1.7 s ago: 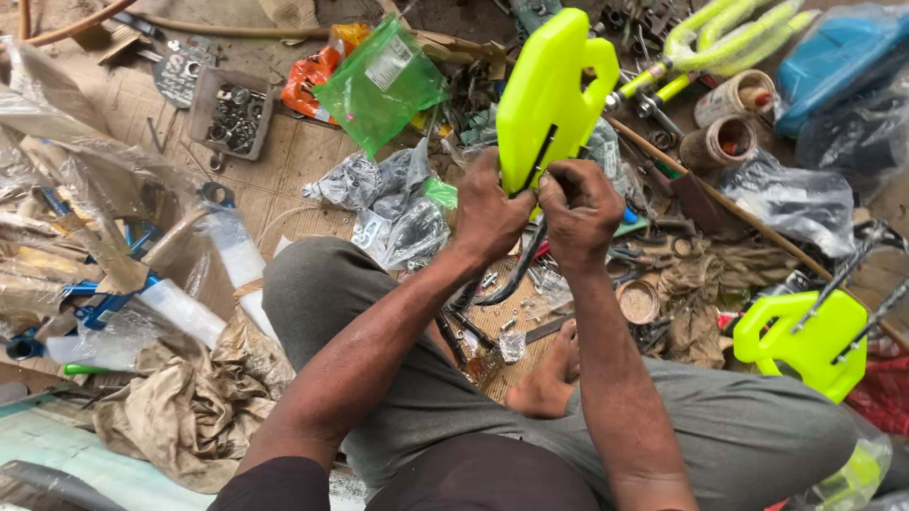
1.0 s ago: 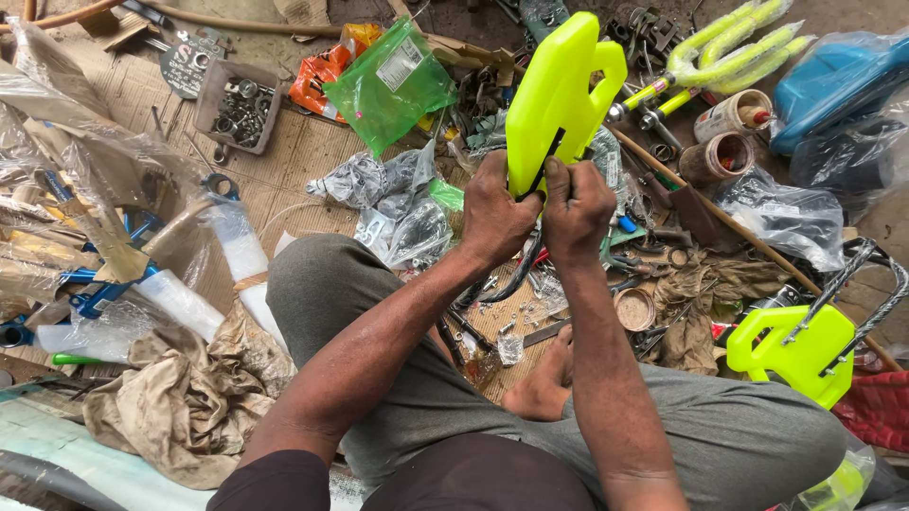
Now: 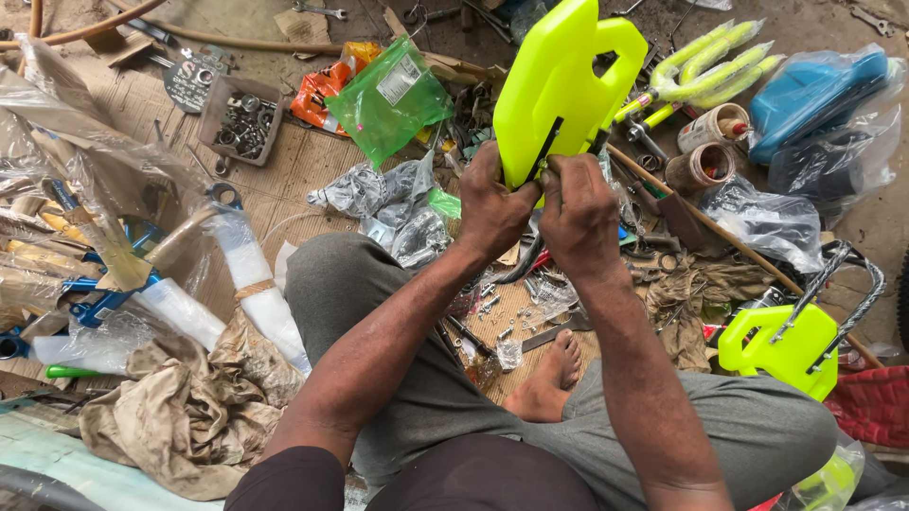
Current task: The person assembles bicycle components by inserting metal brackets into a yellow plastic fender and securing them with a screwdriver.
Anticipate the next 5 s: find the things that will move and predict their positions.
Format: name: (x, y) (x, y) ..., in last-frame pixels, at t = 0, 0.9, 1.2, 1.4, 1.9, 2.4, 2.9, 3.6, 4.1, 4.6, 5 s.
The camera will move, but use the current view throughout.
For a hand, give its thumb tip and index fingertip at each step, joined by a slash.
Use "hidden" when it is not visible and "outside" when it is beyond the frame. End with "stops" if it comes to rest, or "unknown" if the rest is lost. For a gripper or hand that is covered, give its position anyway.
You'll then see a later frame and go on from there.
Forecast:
neon yellow plastic fender with black metal bracket: (565, 94) (562, 88) (558, 89) (563, 92) (576, 117) (564, 107) (564, 113) (442, 177) (376, 272) (386, 291) (402, 286)
left hand: (534, 175)/(525, 157) (532, 169)/(518, 154) (527, 170)/(516, 151) (529, 176)/(519, 147) (534, 193)/(524, 160) (526, 187)/(521, 163) (528, 184)/(514, 164) (462, 157)/(529, 162) (457, 197)/(514, 251) (442, 201)/(495, 247) (441, 210)/(488, 251)
right hand: (549, 172)/(552, 162) (541, 155)/(541, 164) (535, 166)/(535, 159) (538, 171)/(545, 163) (546, 182)/(544, 182) (544, 190)/(550, 178) (552, 189)/(567, 180) (559, 264)/(533, 280) (503, 329)/(494, 334) (499, 312)/(520, 282) (488, 278)/(500, 278)

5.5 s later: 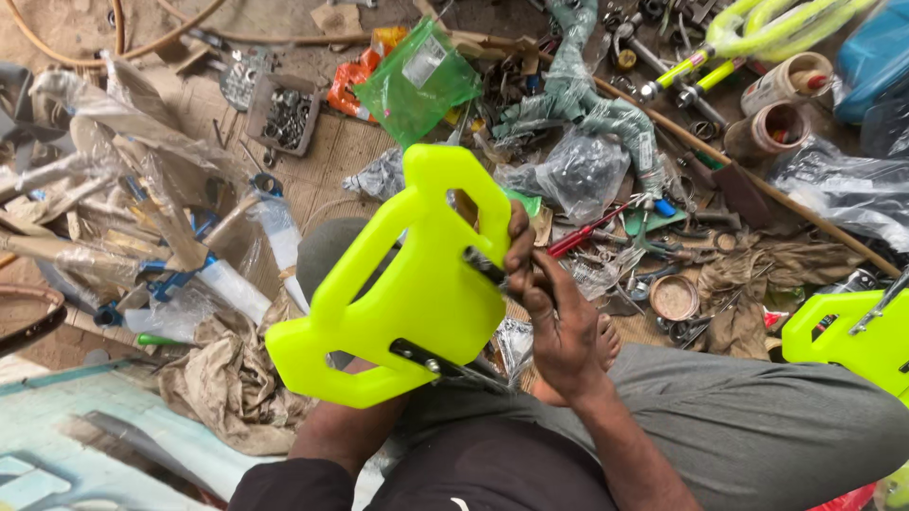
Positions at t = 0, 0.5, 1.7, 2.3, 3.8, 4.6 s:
neon yellow plastic fender with black metal bracket: (409, 288) (387, 276) (398, 274) (412, 289) (467, 267) (517, 272)
left hand: (447, 205)/(513, 230) (434, 188)/(488, 225) (444, 187)/(507, 222) (453, 206)/(515, 260) (484, 212)/(546, 217) (527, 225)/(588, 223)
right hand: (529, 289)/(532, 251) (508, 305)/(525, 288) (507, 290)/(513, 286) (521, 304)/(528, 306) (552, 273)/(555, 260) (569, 231)/(596, 227)

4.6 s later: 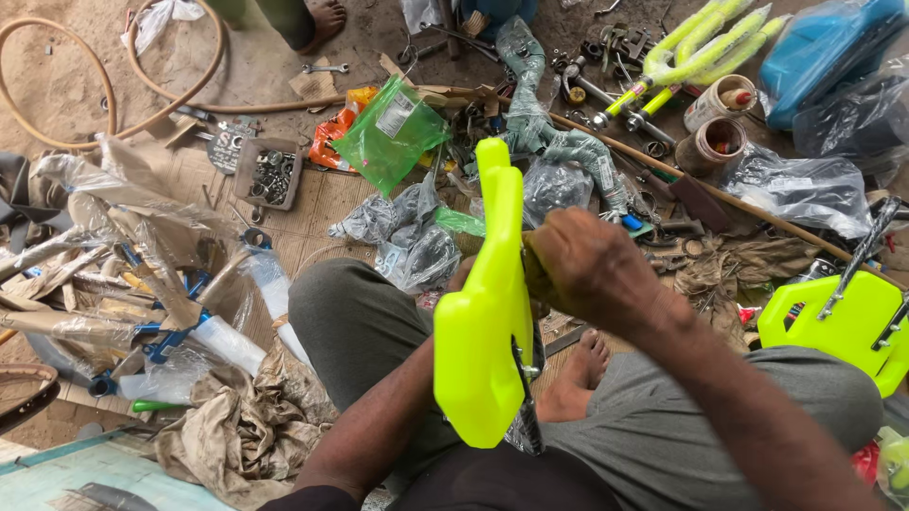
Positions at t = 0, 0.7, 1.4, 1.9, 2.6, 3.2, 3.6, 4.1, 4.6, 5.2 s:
neon yellow plastic fender with black metal bracket: (486, 305) (481, 306) (375, 256) (427, 312) (340, 291) (348, 264) (382, 255) hidden hidden hidden
left hand: (489, 261)/(544, 254) (497, 278)/(546, 259) (450, 251)/(498, 243) (450, 267)/(498, 257) (411, 265)/(460, 236) (409, 240)/(460, 209) (418, 238)/(470, 205) unknown
right hand: (528, 263)/(551, 256) (539, 264)/(533, 229) (613, 242)/(614, 232) (546, 325)/(539, 318) (544, 323)/(550, 322) (543, 348)/(538, 345) (539, 356)/(536, 335) (528, 245)/(526, 244) (510, 254)/(506, 247) (522, 244)/(517, 227)

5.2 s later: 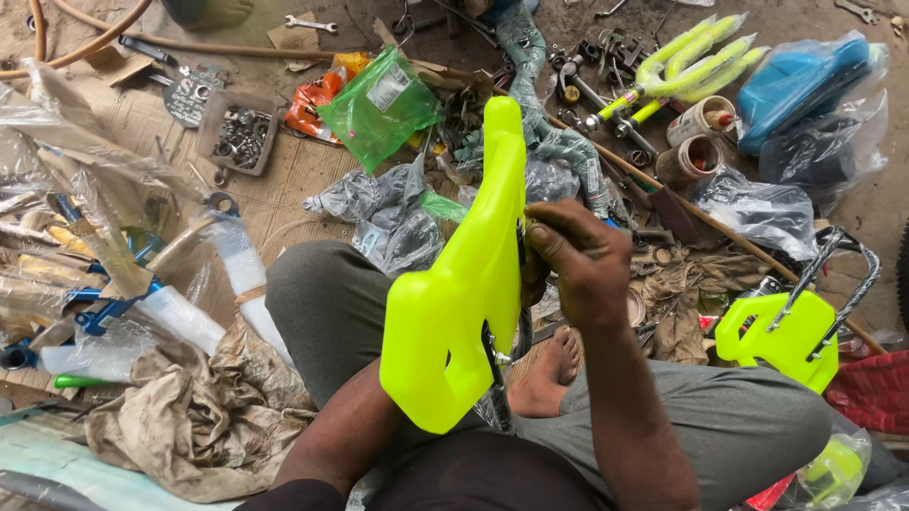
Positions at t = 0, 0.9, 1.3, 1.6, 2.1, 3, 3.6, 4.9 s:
neon yellow plastic fender with black metal bracket: hidden hidden hidden hidden hidden hidden (428, 238) (406, 203)
right hand: (536, 231)/(532, 213) (541, 239)/(544, 247) (540, 243)/(546, 237) (550, 235)/(543, 253) (551, 248)/(553, 255) (585, 262)/(568, 275) (526, 337)/(508, 326) (528, 329)/(527, 315)

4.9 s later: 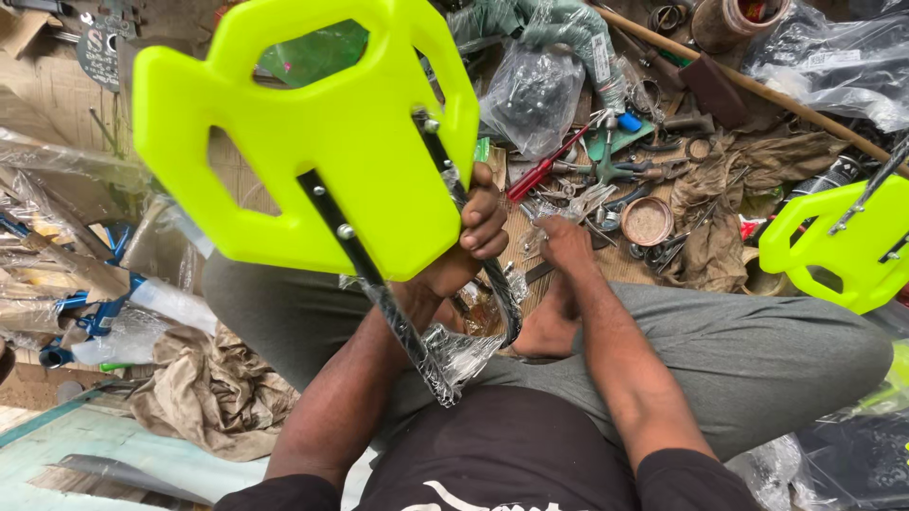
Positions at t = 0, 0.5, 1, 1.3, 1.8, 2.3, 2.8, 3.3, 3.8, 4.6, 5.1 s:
neon yellow plastic fender with black metal bracket: (324, 142) (296, 144) (282, 154) (301, 144) (336, 133) (421, 132) (437, 131) (455, 136) (442, 135) (440, 133) (470, 142)
small clear plastic packet: (571, 206) (578, 177) (544, 179) stops
left hand: (435, 187)/(485, 179) (423, 177)/(479, 166) (415, 174)/(477, 159) (420, 171)/(480, 153) (437, 166)/(484, 154) (499, 170)/(524, 171) (507, 168)/(525, 186) (517, 165)/(530, 185) (511, 171)/(531, 190) (511, 165)/(540, 178) (500, 160)/(536, 165)
right hand: (542, 236)/(540, 220) (590, 190)/(595, 178) (538, 245)/(529, 242) (524, 244)/(517, 241) (531, 210)/(528, 204) (522, 165)/(524, 155) (529, 164)/(526, 150) (537, 161)/(541, 156) (530, 172)/(540, 156) (531, 164)/(539, 171) (555, 192)/(564, 172)

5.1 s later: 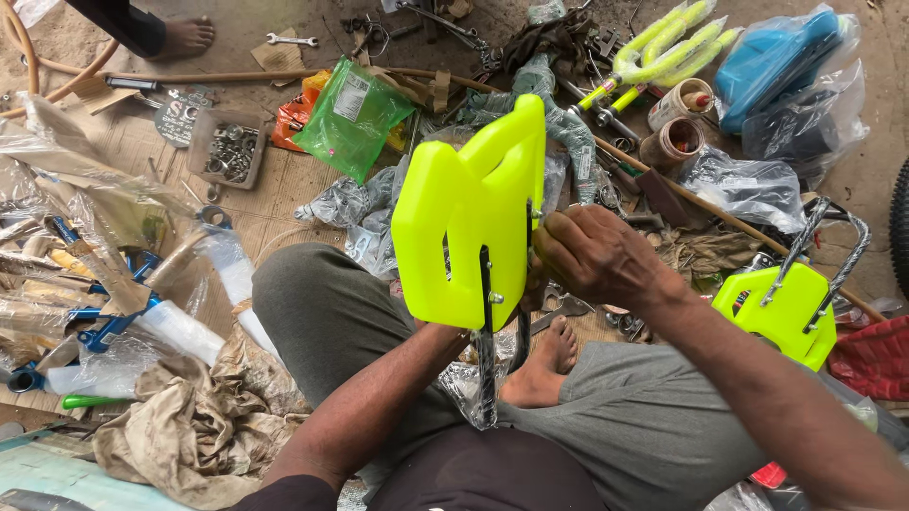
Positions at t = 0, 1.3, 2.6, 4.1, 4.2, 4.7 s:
neon yellow plastic fender with black metal bracket: (472, 216) (521, 159) (461, 201) (480, 216) stops
left hand: (494, 231)/(521, 238) (505, 236)/(502, 211) (447, 228)/(442, 219) (469, 231)/(465, 223) (470, 225)/(467, 219) (470, 218)/(467, 216)
right hand: (537, 253)/(545, 237) (521, 256)/(545, 235) (502, 304)/(495, 294) stops

